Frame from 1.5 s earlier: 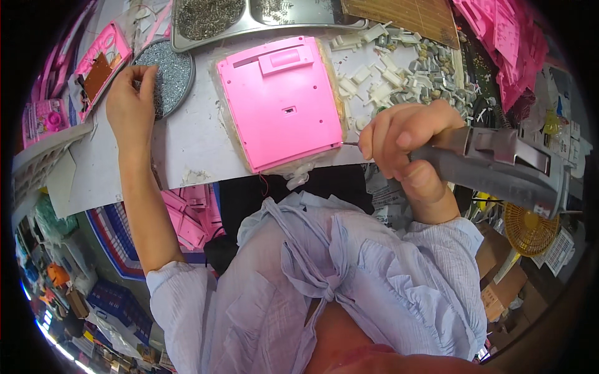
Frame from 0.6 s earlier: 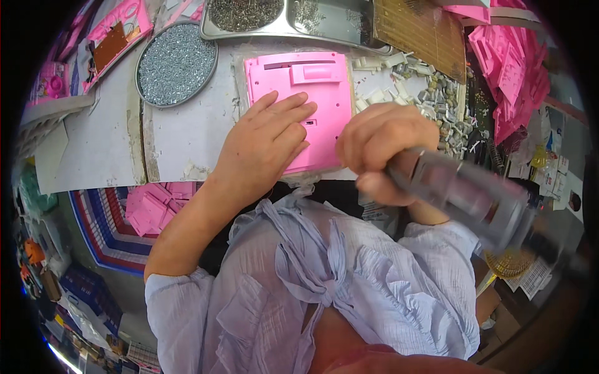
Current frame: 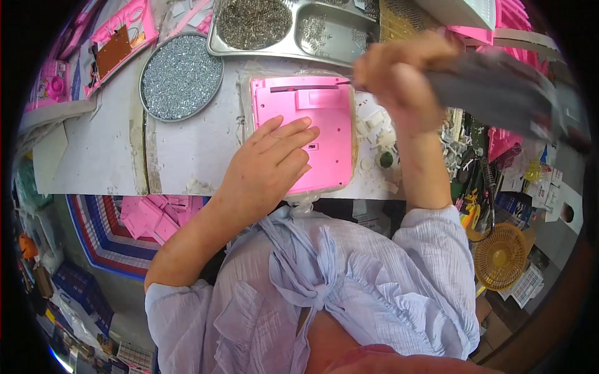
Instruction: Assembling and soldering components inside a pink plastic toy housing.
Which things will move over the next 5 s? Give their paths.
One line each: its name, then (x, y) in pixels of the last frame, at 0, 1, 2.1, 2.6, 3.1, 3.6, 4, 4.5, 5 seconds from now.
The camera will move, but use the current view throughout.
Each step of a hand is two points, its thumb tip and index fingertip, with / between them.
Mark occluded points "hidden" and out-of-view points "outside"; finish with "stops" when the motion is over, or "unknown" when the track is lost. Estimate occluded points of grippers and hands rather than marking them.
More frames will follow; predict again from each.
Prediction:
gray electric screwdriver: (477, 92) (468, 194) (365, 83) (378, 23) (367, 17) (365, 71) (338, 77) (368, 238) (353, 214)
left hand: (305, 169)/(296, 164) (296, 170)/(289, 161) (273, 137)/(261, 124) (290, 177)/(276, 170) (292, 183)/(282, 181) (293, 183)/(281, 184) (282, 175)/(276, 166) (273, 165)/(265, 158) (182, 82)/(170, 72)
right hand: (390, 69)/(405, 86) (431, 270)/(416, 210) (317, 113)/(289, 69) (274, 41)/(269, 27) (236, 57)/(264, 50) (234, 102)/(273, 88) (249, 118)/(274, 79) (329, 286)/(314, 198) (264, 226)/(276, 176)

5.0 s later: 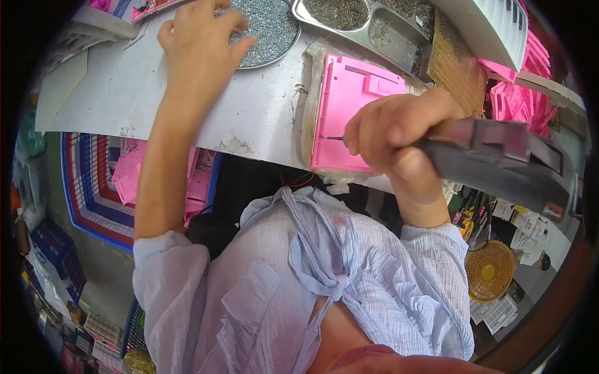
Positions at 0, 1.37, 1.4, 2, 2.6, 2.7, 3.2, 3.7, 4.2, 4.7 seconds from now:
closed pink toy housing: (357, 114) (357, 114) (357, 114) (357, 114) (357, 114) (357, 114) (329, 95) (139, 191) (146, 213) hidden
gray electric screwdriver: (477, 161) (436, 204) (431, 213) (498, 180) (487, 177) (452, 180) (504, 177) (494, 122) (500, 139) (475, 66)
open pink toy housing with circuit board: (157, 3) (157, 3) (157, 3) (157, 3) (157, 3) (157, 3) (157, 3) (157, 3) outside (349, 60)
left hand: (256, 32)/(249, 19) (315, 157)/(337, 113) (315, 156)/(335, 113) (351, 157)/(379, 119) (348, 161)/(376, 120) (348, 160)/(376, 120) (267, 79)/(255, 47) (143, 201)/(145, 203) outside (291, 108)/(314, 102)
right hand: (404, 163)/(398, 129) (339, 222)/(358, 193) (329, 220)/(350, 195) (501, 176)/(501, 146) (477, 146)/(476, 130) (447, 154)/(448, 136) (530, 208)/(534, 182) (511, 125)/(506, 103) (515, 149)/(509, 121) (438, 107)/(373, 97)

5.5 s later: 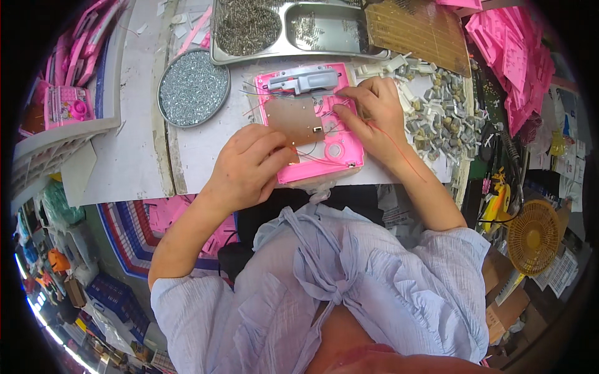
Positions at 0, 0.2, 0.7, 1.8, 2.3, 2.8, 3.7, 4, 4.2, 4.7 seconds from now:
white plastic latch piece: hidden hidden hidden hidden hidden hidden (400, 109) (406, 92) (420, 88) (348, 124)
left hand: (275, 169)/(288, 153) (294, 184)/(307, 152) (274, 186)/(269, 183) (292, 195)/(291, 183) (293, 193)/(289, 184) (289, 188)/(286, 179) (280, 190)/(284, 177) (327, 24)/(327, 20) (335, 26)/(333, 23) (319, 124)/(332, 123)
right hand: (338, 110)/(343, 95) (350, 158)/(355, 144) (310, 185)/(300, 159) unknown

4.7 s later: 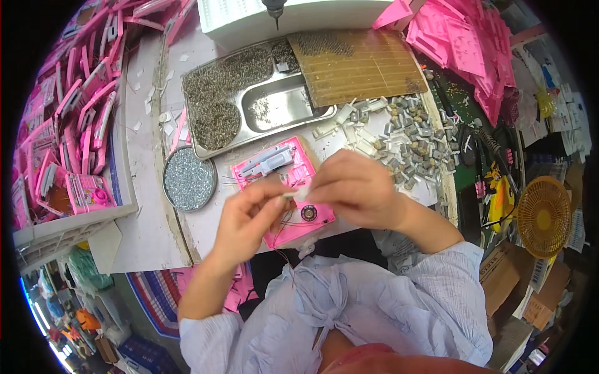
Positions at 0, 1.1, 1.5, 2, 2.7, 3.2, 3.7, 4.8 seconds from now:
white plastic latch piece: (301, 193) (309, 219) (390, 159) (371, 166) (325, 191) (303, 193) (302, 195) hidden
left hand: (280, 198)/(293, 193) (293, 225)/(301, 223) (302, 188)/(295, 178) (310, 188)/(305, 186) (284, 197)/(280, 194) (285, 195)/(279, 192) (288, 197)/(283, 193) (335, 170)/(332, 159)
right hand: (327, 198)/(315, 194) (325, 221)/(315, 203) (409, 165)/(387, 148) (394, 165)/(369, 157) (344, 195)/(338, 178) (325, 197)/(312, 184) (320, 199)/(313, 188) (351, 167)/(347, 150)

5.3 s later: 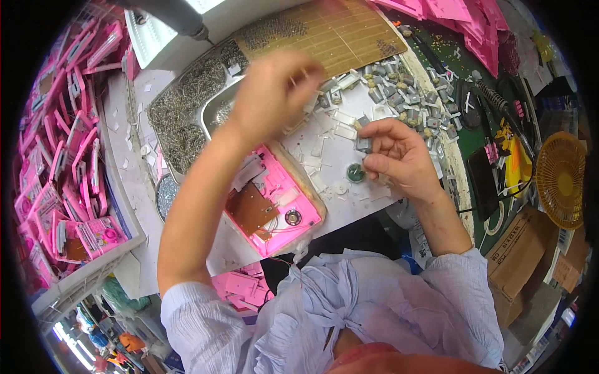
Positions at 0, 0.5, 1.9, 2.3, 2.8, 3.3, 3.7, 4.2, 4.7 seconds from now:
small gray plastic plunger: (363, 144) (364, 149) (362, 159) (360, 163) (362, 165) (360, 165) (357, 166) (362, 166) (364, 162)
left hand: (316, 87)/(319, 78) (299, 33)/(298, 32) (298, 31)/(295, 31) (298, 30)/(293, 28) (297, 28)/(292, 29) (290, 20)/(288, 17) (302, 28)/(295, 26) (297, 24)/(291, 25) (311, 16)/(306, 15)
right hand: (361, 164)/(353, 136) (365, 169)/(357, 142) (364, 176)/(355, 150) (364, 179)/(354, 153) (365, 181)/(355, 155) (363, 181)/(353, 154) (361, 181)/(350, 154) (365, 182)/(355, 155) (369, 179)/(360, 151)

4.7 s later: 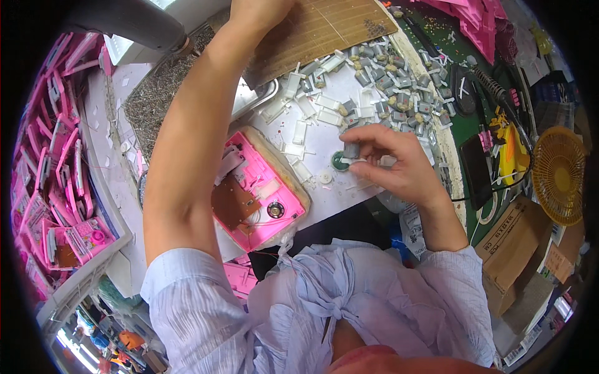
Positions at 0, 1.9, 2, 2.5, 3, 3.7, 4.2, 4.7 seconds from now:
small gray plastic plunger: (351, 151) (277, 216) (282, 224) (269, 240) (272, 215) (308, 174) (267, 161) (263, 161)
left hand: outside (272, 225)/(260, 220) (272, 228)/(260, 225) (267, 237)/(256, 235) (251, 227)/(243, 225) (266, 197)/(262, 192) (266, 209)/(263, 199) (267, 211)/(265, 200)
right hand: (357, 168)/(346, 138) (289, 223)/(263, 204) (293, 226)/(268, 217) (285, 239)/(262, 238) (288, 217)/(267, 212) (315, 180)/(302, 160) (280, 165)/(263, 155) (278, 164)/(258, 155)

